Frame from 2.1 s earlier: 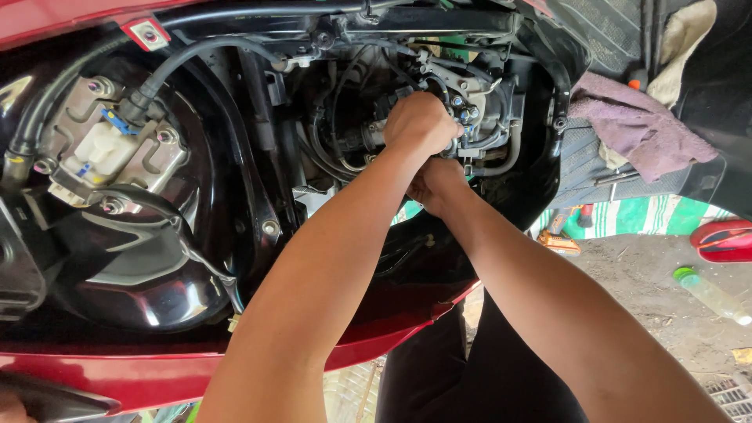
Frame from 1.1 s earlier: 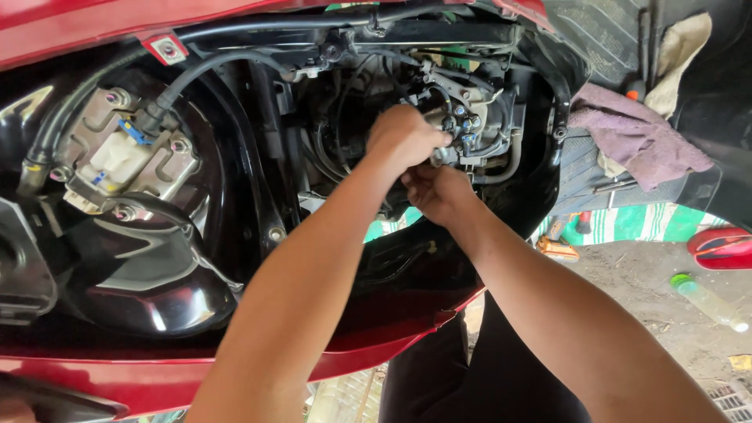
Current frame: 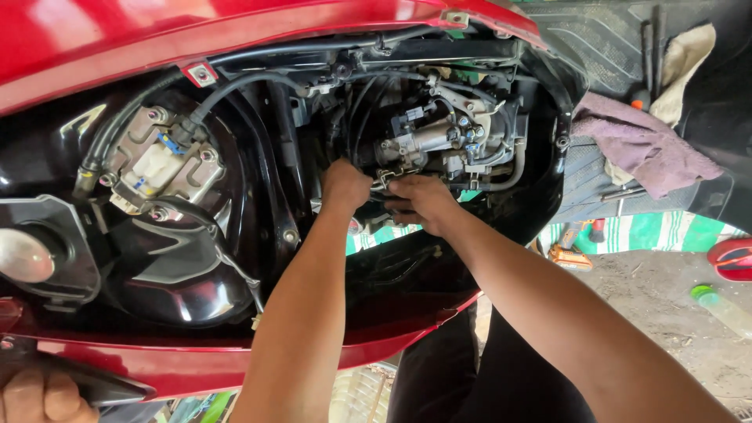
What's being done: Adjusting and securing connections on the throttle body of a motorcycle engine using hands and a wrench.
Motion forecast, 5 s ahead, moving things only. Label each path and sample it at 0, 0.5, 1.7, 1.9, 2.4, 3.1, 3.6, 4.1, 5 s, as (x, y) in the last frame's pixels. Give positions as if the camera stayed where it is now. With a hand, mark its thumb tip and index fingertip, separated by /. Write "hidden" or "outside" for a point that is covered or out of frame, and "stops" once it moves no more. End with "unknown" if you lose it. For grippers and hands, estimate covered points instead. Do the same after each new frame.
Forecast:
small silver wrench: hidden hidden hidden hidden (655, 177) hidden hidden hidden (407, 189)
purple rag: (644, 146) (644, 146) (644, 146) (648, 148) (610, 143) (602, 153) stops
cream cloth: (681, 68) (681, 68) (681, 68) (681, 68) (646, 122) (640, 126) stops
left hand: (368, 175)/(363, 183) (367, 178)/(364, 181) (412, 153)/(389, 139) (421, 157)/(399, 143) (427, 156)/(402, 141) (417, 151)/(395, 143) (419, 148)/(399, 144) (397, 135)/(378, 137) (406, 150)/(351, 121)
right hand: (389, 185)/(391, 183) (387, 183)/(386, 185) (615, 215)/(625, 211) (626, 173)/(682, 186) (598, 173)/(614, 165) (639, 167)/(637, 169) (633, 157)/(653, 176) (683, 201)/(684, 195) (425, 200)/(434, 214)

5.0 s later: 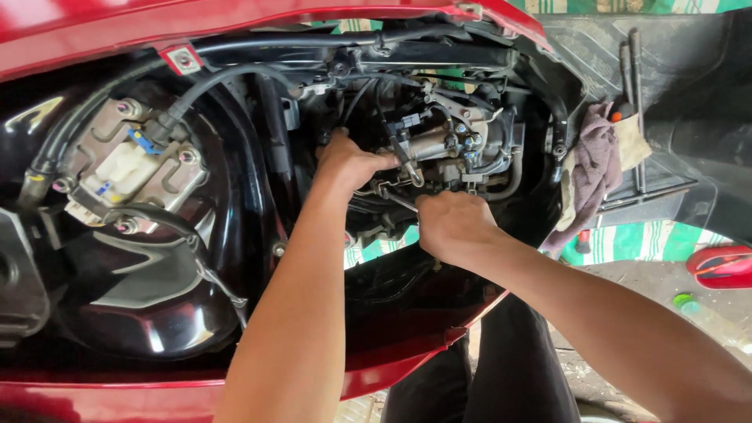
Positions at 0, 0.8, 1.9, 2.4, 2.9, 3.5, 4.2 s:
right hand: (426, 216)/(435, 230) (429, 242)/(439, 245) (415, 232)/(420, 240) (431, 233)/(433, 236) (439, 216)/(438, 230) (423, 219)/(415, 222) (431, 231)/(435, 235)

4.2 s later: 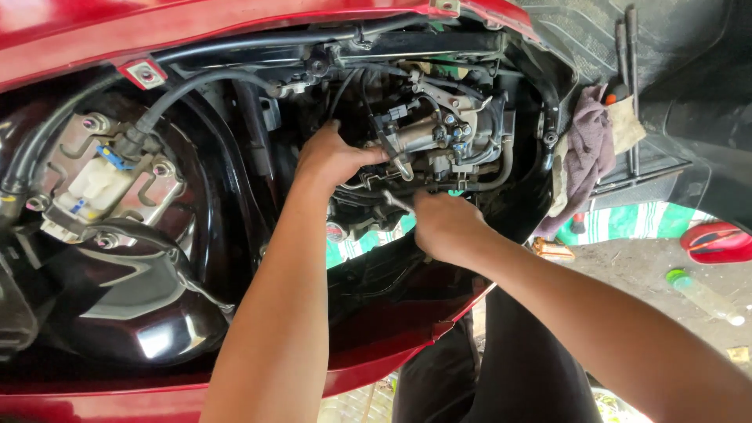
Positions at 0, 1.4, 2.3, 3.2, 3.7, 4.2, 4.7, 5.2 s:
small silver wrench: (405, 207) (391, 204) (401, 200) (395, 199) (391, 195) (392, 202) (388, 204) (393, 201)
right hand: (420, 225)/(425, 227) (395, 194)/(380, 182) (410, 205)/(410, 199) (401, 203)/(397, 197) (408, 204)/(404, 210) (398, 211)/(392, 210) (390, 213)/(390, 220) (399, 207)/(397, 209)

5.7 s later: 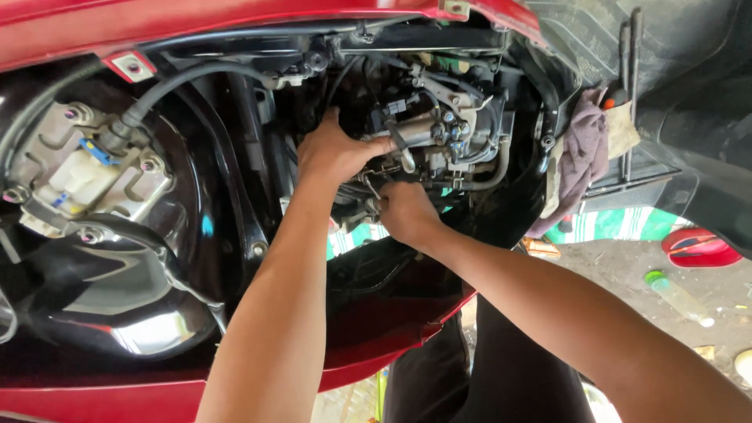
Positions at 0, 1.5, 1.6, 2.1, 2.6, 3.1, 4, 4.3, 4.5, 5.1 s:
black throttle cable with metal end: (350, 182) (297, 173) (297, 173) (355, 185) (356, 180) (355, 182) (352, 182) (336, 177) (326, 174) (295, 165)
right hand: (383, 201)/(380, 206) (392, 208)/(385, 196) (390, 212)/(384, 202) (404, 226)/(391, 201) (394, 224)/(384, 198) (406, 217)/(388, 196) (379, 205)/(377, 209) (390, 216)/(393, 204) (384, 208)/(387, 211) (390, 215)/(395, 226)

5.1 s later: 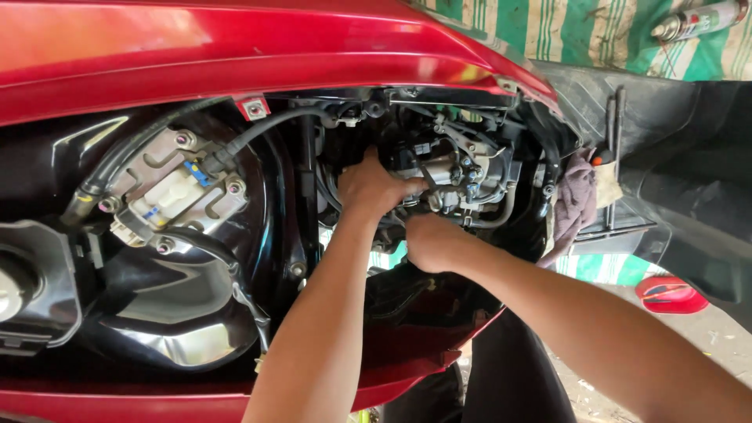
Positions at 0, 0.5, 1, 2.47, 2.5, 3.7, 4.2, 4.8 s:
small silver wrench: (399, 221) (623, 254) (631, 223) (618, 200) stops
black throttle cable with metal end: (329, 194) (385, 216) (392, 211) stops
left hand: (430, 181)/(375, 151) (389, 187)/(386, 186) (373, 203)/(368, 173) (387, 212)/(369, 207) (389, 211)/(371, 207) (383, 229)/(372, 227) (378, 223)/(367, 217) (369, 206)/(367, 206)
right hand: (411, 246)/(414, 257) (611, 275)/(603, 270) (619, 227)/(625, 214) (406, 218)/(406, 213) (406, 220)/(407, 215) (392, 222)/(401, 222) (393, 221)/(395, 221) (389, 214)/(393, 215)

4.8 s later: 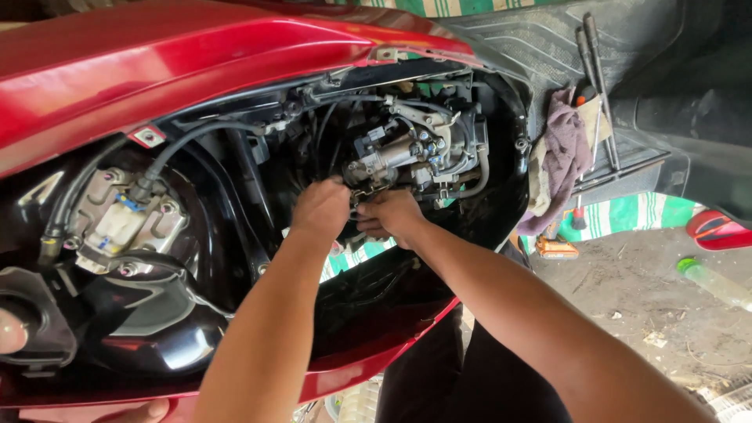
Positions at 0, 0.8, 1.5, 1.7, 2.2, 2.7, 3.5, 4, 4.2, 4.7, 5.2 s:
left hand: (337, 202)/(338, 202) (359, 214)/(345, 199) (356, 206)/(348, 207) (356, 207)/(346, 208) (350, 206)/(346, 212) (335, 200)/(322, 188) (331, 185)/(321, 180) (326, 187)/(315, 179) (327, 187)/(314, 177) (325, 187)/(316, 179) (328, 193)/(309, 181)
right hand: (355, 207)/(366, 206) (350, 217)/(358, 219) (359, 209)/(358, 215) (358, 208)/(358, 214) (360, 206)/(359, 209) (361, 203)/(358, 206) (370, 201)/(364, 198) (384, 217)/(368, 209) (383, 215)/(369, 204) (365, 198)/(365, 201) (574, 174)/(568, 158)

